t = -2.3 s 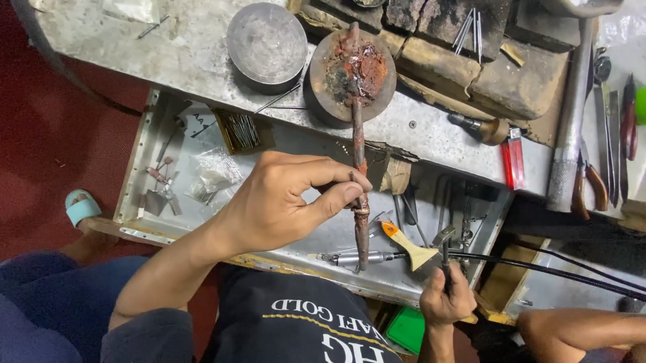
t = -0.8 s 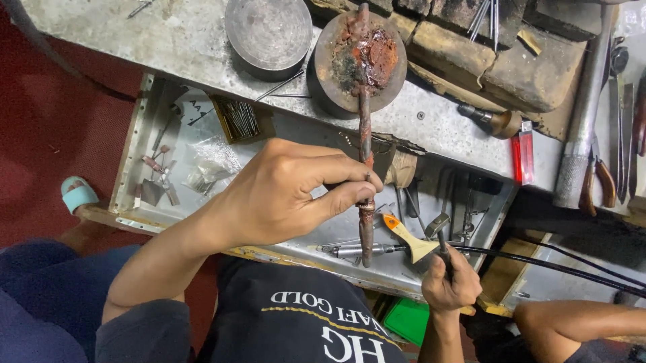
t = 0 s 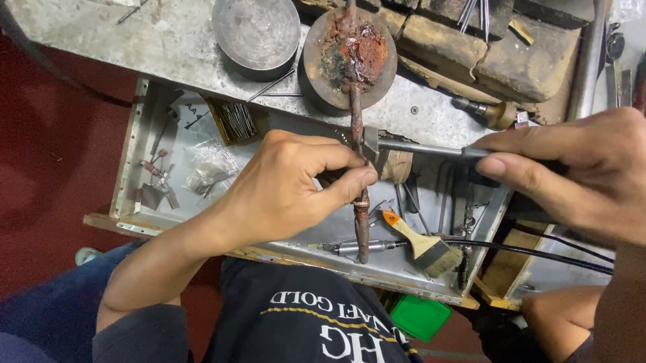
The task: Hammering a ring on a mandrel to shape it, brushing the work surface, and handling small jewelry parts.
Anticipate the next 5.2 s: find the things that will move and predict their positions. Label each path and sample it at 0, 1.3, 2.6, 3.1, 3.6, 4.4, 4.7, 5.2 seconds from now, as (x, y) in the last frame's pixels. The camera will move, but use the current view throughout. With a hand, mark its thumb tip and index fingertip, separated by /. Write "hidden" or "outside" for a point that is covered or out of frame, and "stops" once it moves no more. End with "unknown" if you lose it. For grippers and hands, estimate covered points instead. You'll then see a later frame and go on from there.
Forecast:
small steel hammer with dark handle: (462, 154) (486, 288) (444, 228) (449, 227) stops
thin steel punch: (365, 166) (386, 206) (286, 183) (260, 188) (265, 187) (270, 188) stops
left hand: (371, 175)/(370, 175) (378, 210)/(363, 209) (276, 177)/(282, 173) (253, 183)/(256, 176) (257, 180)/(262, 175) (262, 182)/(267, 178) stops
right hand: (486, 167)/(477, 146) (508, 310)/(508, 256) (445, 233)/(452, 232) (369, 192)/(367, 177) (385, 207)/(380, 200) (374, 191)/(376, 191) stops

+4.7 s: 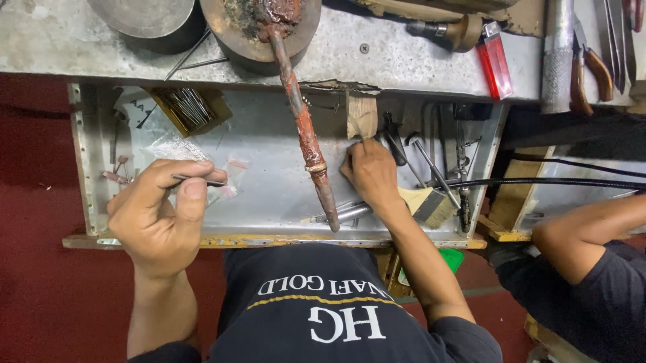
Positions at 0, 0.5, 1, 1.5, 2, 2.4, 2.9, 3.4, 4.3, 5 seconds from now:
thin steel punch: (201, 179) (202, 176) (192, 178) (193, 172) (125, 128) (186, 60) (174, 64) stops
thin steel punch: (203, 64) (203, 64) (203, 64) (203, 64) (203, 64) (214, 65) (187, 116) (183, 88) (191, 58) (192, 68)
left hand: (197, 176)/(207, 168) (198, 170)/(208, 165) (187, 172)/(196, 167) (188, 168)/(204, 160) (120, 120)/(130, 111) (163, 111)/(199, 73) (176, 117)/(175, 102) (160, 90)/(177, 67) (176, 85)/(153, 60) (74, 98)/outside
right hand: (348, 158)/(358, 158) (350, 156)/(354, 156) (388, 171)/(391, 162) (412, 127)/(415, 132) (236, 36)/(235, 20) (291, 28)/(282, 26) (447, 153)/(444, 145) (430, 187)/(439, 179) (430, 186)/(438, 177) (435, 189)/(443, 181)

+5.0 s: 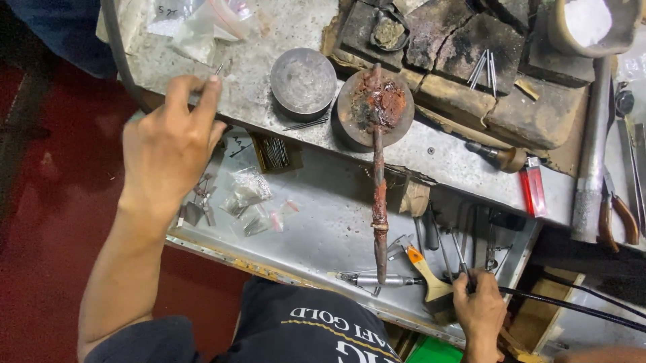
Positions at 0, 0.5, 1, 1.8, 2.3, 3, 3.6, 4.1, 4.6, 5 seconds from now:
small steel hammer with dark handle: (462, 262) (457, 270) (456, 272) (439, 283) stops
short thin steel setting tool: (216, 73) (208, 87) (235, 121) (289, 189) (305, 162) (327, 128) (339, 125) (343, 125) (338, 136) (378, 232)
left hand: (224, 125)/(211, 83) (208, 103)/(215, 101) (218, 139)/(228, 133) (312, 199)/(321, 195) (405, 13)/(403, 4) (349, 125)/(347, 108) (359, 122)/(357, 115) (359, 121)/(358, 117) (359, 138)/(358, 129) (395, 237)/(391, 224)
right hand: (462, 279)/(471, 274) (458, 286)/(464, 282) (456, 283)/(462, 284) (437, 296)/(443, 295) stops

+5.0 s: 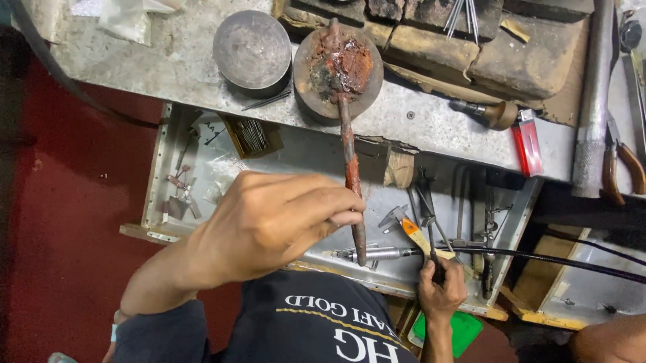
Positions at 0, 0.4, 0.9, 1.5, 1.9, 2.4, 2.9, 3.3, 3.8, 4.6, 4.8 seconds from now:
small steel hammer with dark handle: (433, 252) (433, 252) (433, 252) (433, 253) (433, 252) (494, 260) (414, 221) (481, 214) (513, 238) (497, 233) (490, 236)
short thin steel setting tool: (335, 220) (338, 216) (342, 217) (346, 220) (302, 203) (307, 212) (271, 208) (307, 210) (344, 200) (348, 205) (348, 206)
left hand: (362, 221)/(357, 207) (359, 215)/(359, 198) (363, 213)/(363, 197) (364, 213)/(360, 208) (331, 209)/(340, 185) (317, 214)/(320, 199) (289, 213)/(295, 195) (336, 215)/(344, 193) (358, 207)/(362, 186) (364, 208)/(365, 185) (363, 208)/(366, 189)
right hand: (433, 261)/(438, 260) (433, 262)/(438, 261) (432, 262)/(438, 260) (433, 261)/(438, 261) (433, 261)/(439, 261) (474, 264)/(479, 266) (413, 235)/(409, 219) (456, 225)/(453, 218) (495, 249)/(492, 237) (481, 245)/(486, 229) (480, 251)/(489, 236)

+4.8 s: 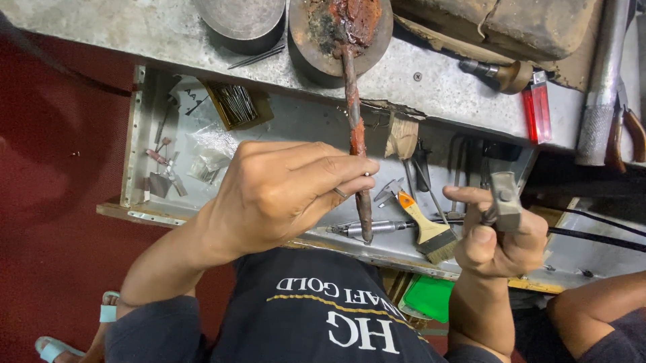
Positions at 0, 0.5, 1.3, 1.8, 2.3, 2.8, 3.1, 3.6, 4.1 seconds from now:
small steel hammer with dark handle: (496, 212) (469, 221) (451, 222) (499, 235) (399, 226) stops
short thin steel setting tool: (353, 183) (361, 187) (368, 188) (296, 118) (218, 43) outside outside outside outside
left hand: (371, 185)/(374, 164) (378, 181)/(378, 166) (370, 174)/(371, 173) (351, 213)/(354, 195) (242, 70)/(225, 13) outside outside outside outside
right hand: (485, 227)/(493, 212) (490, 245)/(504, 218) (474, 241)/(480, 220) (502, 241)/(504, 225) (400, 242)/(406, 236) (403, 239)/(409, 235) stops

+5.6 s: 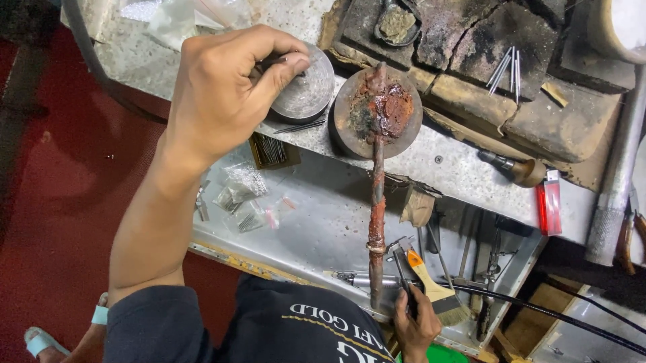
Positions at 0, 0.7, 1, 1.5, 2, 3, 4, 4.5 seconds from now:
short thin steel setting tool: (290, 66) (289, 67) (285, 92) (287, 67) (288, 69) (372, 277) (382, 273) (383, 277)
left hand: (309, 59)/(305, 55) (309, 59)/(307, 55) (317, 90)/(310, 84) (306, 59)/(305, 53) (305, 60)/(303, 55) (394, 272)/(387, 261) (396, 260)/(386, 262) (395, 256)/(382, 266)

